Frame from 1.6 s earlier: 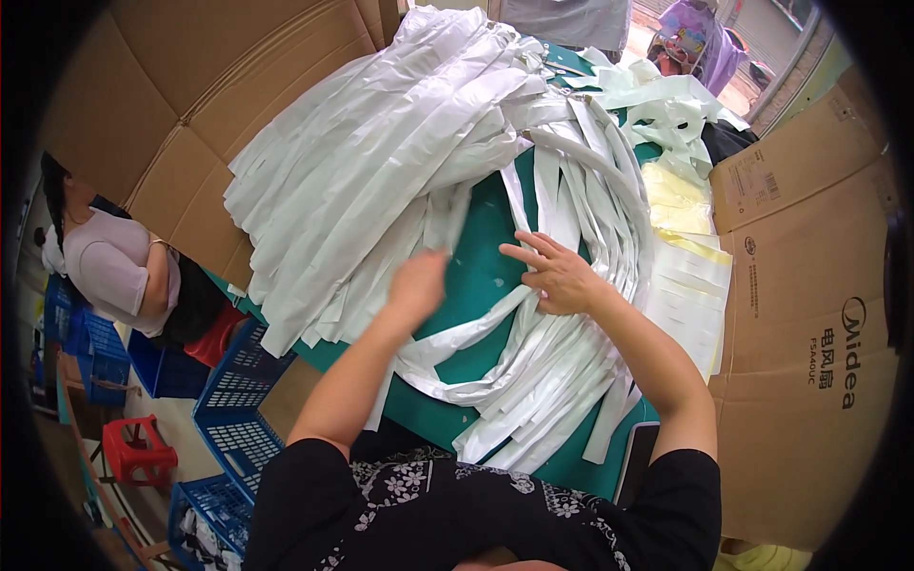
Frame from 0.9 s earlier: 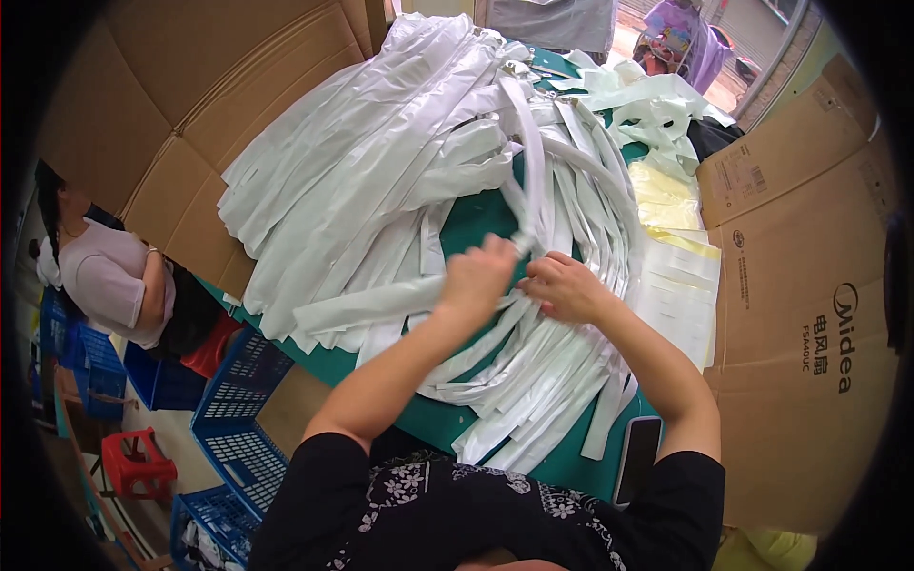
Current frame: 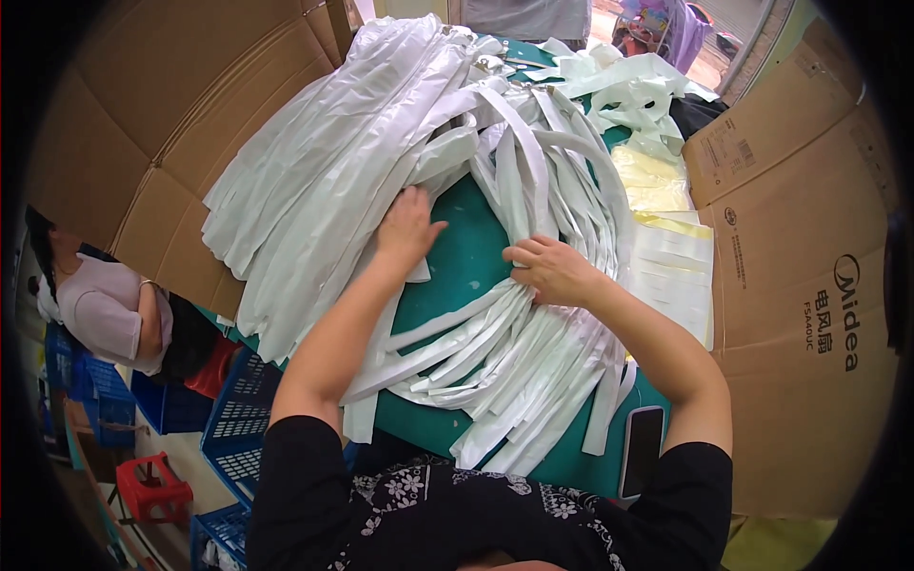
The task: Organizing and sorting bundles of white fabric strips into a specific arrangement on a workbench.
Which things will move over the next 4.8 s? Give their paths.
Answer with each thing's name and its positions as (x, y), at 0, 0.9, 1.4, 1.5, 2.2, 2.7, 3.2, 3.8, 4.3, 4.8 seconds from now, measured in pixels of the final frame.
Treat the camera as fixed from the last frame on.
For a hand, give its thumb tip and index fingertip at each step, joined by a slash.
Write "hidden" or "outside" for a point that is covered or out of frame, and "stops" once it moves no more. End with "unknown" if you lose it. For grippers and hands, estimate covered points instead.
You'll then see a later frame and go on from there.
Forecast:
bundle of white fabric strips: (560, 293) (556, 290) (551, 286) (554, 287) (544, 283) (547, 276) (546, 291) (541, 284) (541, 285) (554, 259)
fanned bundle of white fabric strips: (340, 178) (338, 180) (338, 180) (338, 180) (338, 180) (338, 180) (330, 198) (330, 197) stops
left hand: (444, 224)/(432, 203) (450, 357)/(439, 341) (460, 254)/(464, 243) (479, 290)/(479, 284) (485, 311)/(459, 301) (442, 311)/(421, 285) (401, 278)/(389, 257) (387, 282)/(385, 266) (404, 306)/(408, 292) (421, 305)/(410, 279)
right hand: (535, 295)/(510, 274) (516, 286)/(482, 284) (528, 292)/(507, 285) (527, 292)/(499, 280) (515, 289)/(503, 283) (494, 283)/(507, 267) (503, 291)/(471, 281) (480, 278)/(468, 261) (484, 275)/(471, 264) (498, 201)/(498, 190)

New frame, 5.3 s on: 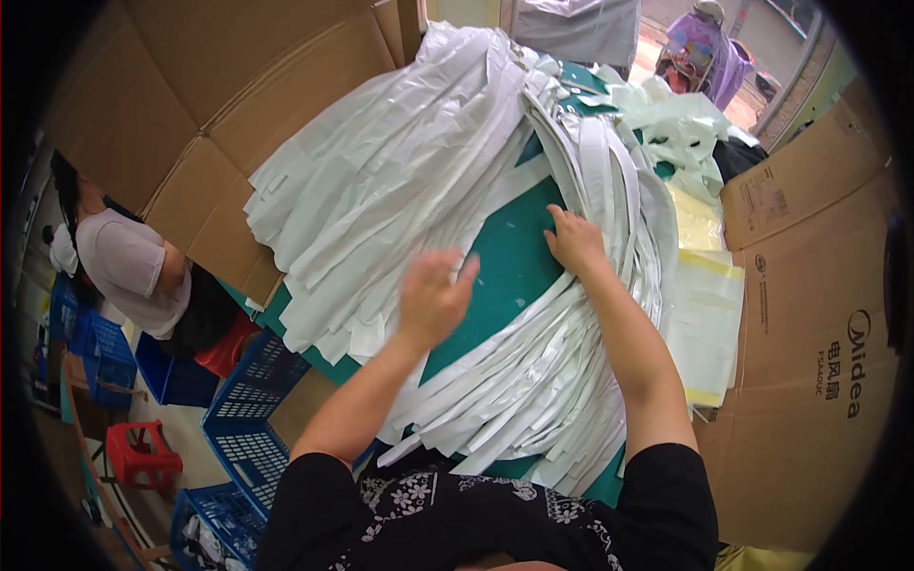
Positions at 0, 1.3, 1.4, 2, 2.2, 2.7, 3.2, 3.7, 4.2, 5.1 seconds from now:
bundle of white fabric strips: (597, 285) (583, 302) (583, 301) (585, 301) (584, 300) (576, 296) (578, 292) (576, 296) (574, 298) (568, 297)
left hand: (456, 275)/(458, 250) (454, 303)/(453, 293) (448, 304)/(450, 295) (448, 286)/(446, 284) (498, 307)/(496, 303) (512, 318)/(513, 317) (468, 274)/(474, 238) (470, 298)/(472, 292) (437, 221)/(431, 199) (477, 317)/(482, 313)
right hand: (551, 233)/(554, 207) (543, 254)/(530, 242) (541, 254)/(528, 240) (545, 259)/(526, 244) (547, 259)/(529, 247) (520, 257)/(521, 249) (531, 249)/(527, 215) (531, 260)/(513, 219) (525, 266)/(519, 246) (529, 253)/(517, 249)

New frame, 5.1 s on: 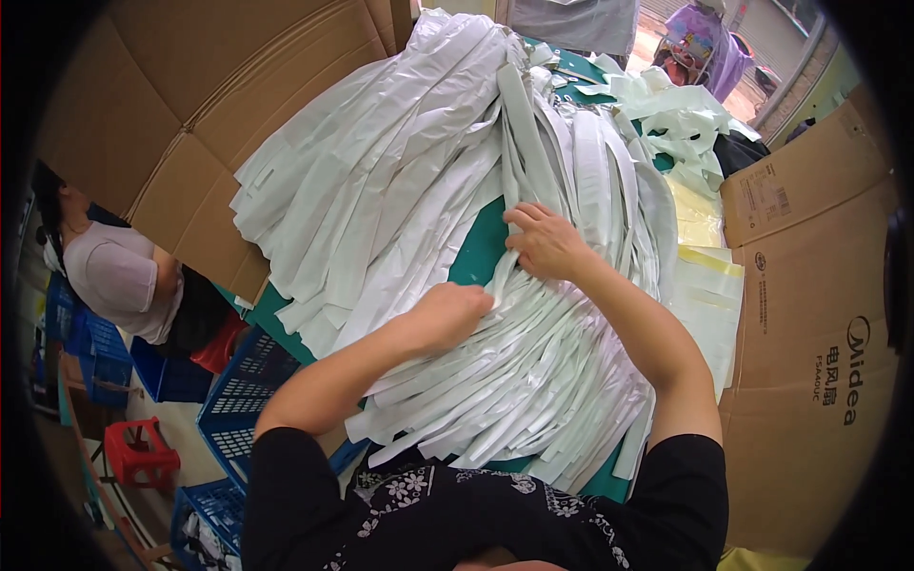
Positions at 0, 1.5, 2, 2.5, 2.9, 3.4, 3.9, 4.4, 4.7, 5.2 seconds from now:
bundle of white fabric strips: (564, 293) (566, 292) (573, 288) (566, 284) (565, 284) (562, 290) (566, 293) (565, 296) (561, 292) (546, 280)
left hand: (471, 313)/(477, 309) (461, 274)/(459, 265) (448, 235)/(444, 216) (498, 278)/(474, 273) (458, 264)/(437, 250) (443, 237)/(425, 213) (471, 240)/(460, 242) (453, 253)/(422, 243) (438, 265)/(421, 251) (391, 167)/(367, 139)
right hand: (524, 247)/(512, 243) (524, 255)/(513, 250) (525, 251)/(511, 238) (521, 245)/(503, 227) (522, 235)/(509, 232) (524, 258)/(528, 260) (522, 253)/(510, 248) (519, 266)/(499, 263) (513, 260)/(492, 258) (492, 250)/(512, 245)

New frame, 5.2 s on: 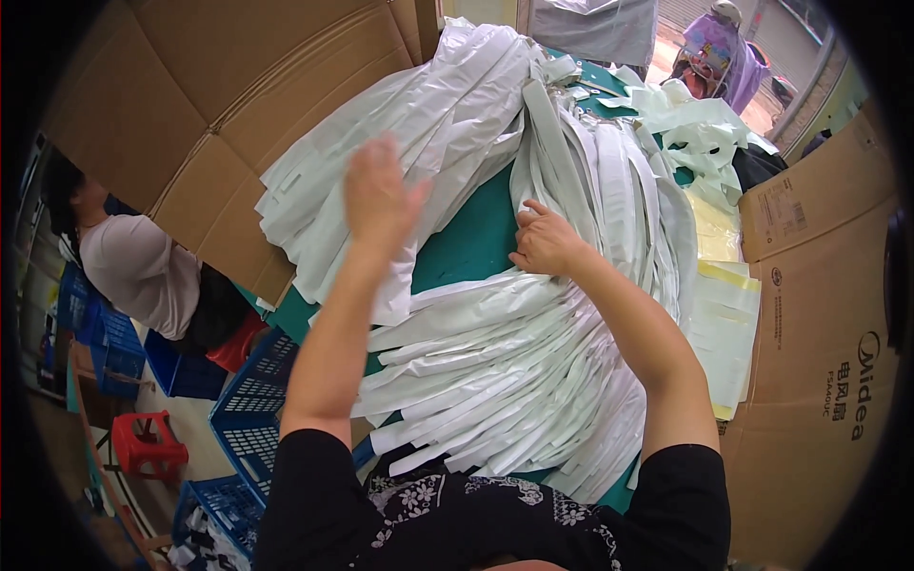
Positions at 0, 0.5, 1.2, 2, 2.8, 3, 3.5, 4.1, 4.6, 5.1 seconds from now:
bundle of white fabric strips: (568, 293) (568, 293) (573, 293) (574, 279) (575, 277) (567, 271) (574, 282) stops
left hand: (420, 177)/(398, 149) (387, 195)/(365, 170) (451, 213)/(446, 182) (524, 312)/(526, 272) (466, 306)/(453, 287) (430, 167)/(413, 152) (481, 211)/(472, 193) (482, 188)/(456, 155) (523, 238)/(512, 228) (501, 262)/(510, 254)
right hand: (516, 262)/(536, 258) (517, 260)/(528, 256) (520, 254)/(532, 254) (534, 180)/(546, 180) (552, 199)/(539, 198) (553, 200)/(541, 199) (543, 194)/(536, 148) (538, 206)/(536, 204) (556, 203)/(524, 185) (551, 200)/(538, 200)

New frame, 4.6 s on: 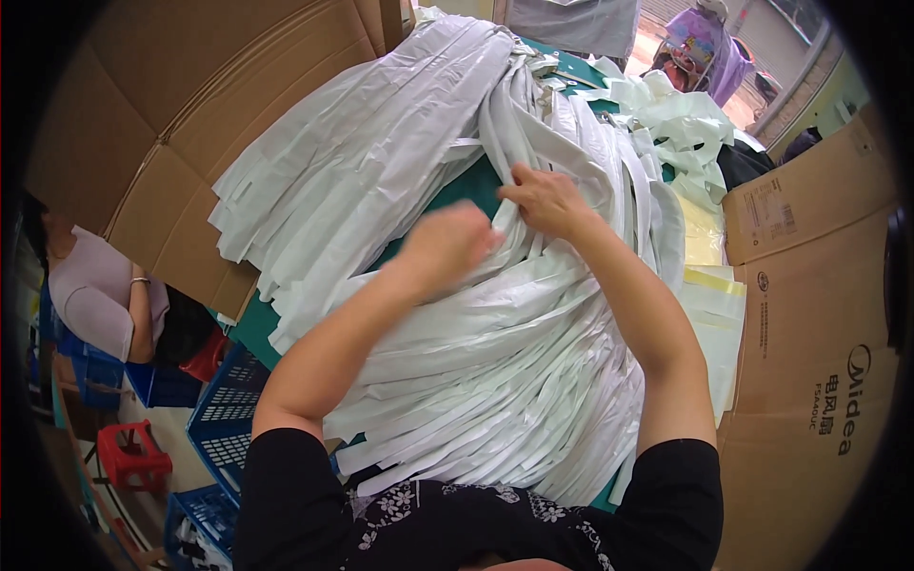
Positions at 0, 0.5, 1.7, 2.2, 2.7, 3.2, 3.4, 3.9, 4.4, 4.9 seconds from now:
bundle of white fabric strips: (554, 285) (551, 289) (530, 279) (530, 274) (536, 271) (534, 278) (544, 276) (545, 283) (542, 283) (535, 281)
left hand: (491, 245)/(478, 235) (467, 271)/(477, 262) (444, 240)/(449, 210) (443, 259)/(445, 233) (360, 298)/(368, 288) (493, 296)/(447, 305) (406, 198)/(375, 163) (422, 180)/(412, 168) (431, 248)/(416, 237) (437, 287)/(437, 277)
right hand: (527, 203)/(492, 184) (522, 200)/(507, 200) (516, 203)/(486, 178) (510, 188)/(480, 166) (516, 215)/(513, 213) (438, 215)/(457, 210) (503, 235)/(509, 221) (510, 258)/(483, 241) (496, 244)/(487, 242) (495, 247)/(476, 234)

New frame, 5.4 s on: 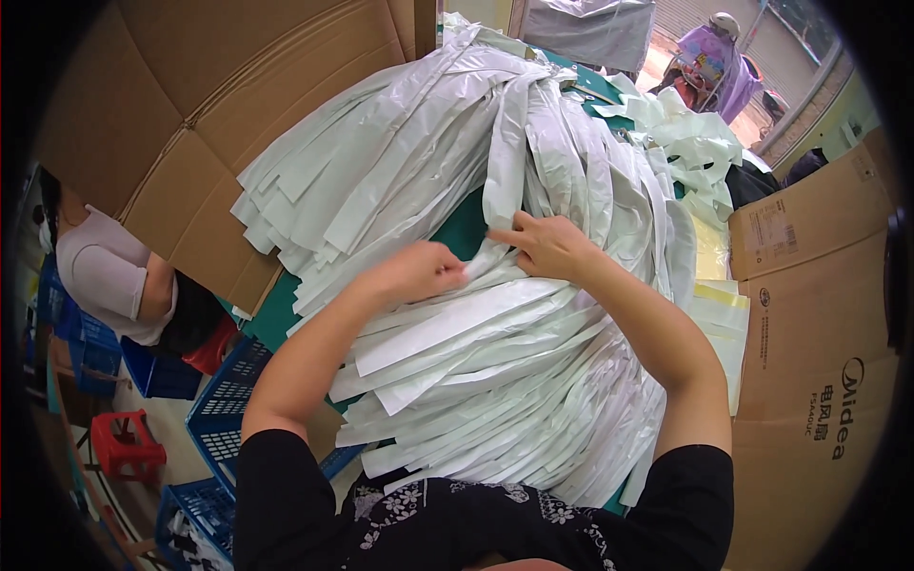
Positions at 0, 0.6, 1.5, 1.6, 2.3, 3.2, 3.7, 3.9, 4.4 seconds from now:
left hand: (457, 288)/(456, 281) (486, 302)/(480, 301) (408, 230)/(410, 219) (408, 231)/(410, 221) (400, 250)/(404, 228) (429, 234)/(417, 219) (441, 260)/(440, 244) (426, 242)/(409, 222) (438, 265)/(400, 224)
right hand: (523, 255)/(501, 238) (512, 253)/(496, 243) (505, 238)/(496, 229) (504, 237)/(494, 226) (506, 235)/(489, 208) (498, 250)/(493, 245) (481, 230)/(467, 227) (499, 245)/(504, 249) (473, 216)/(456, 202)

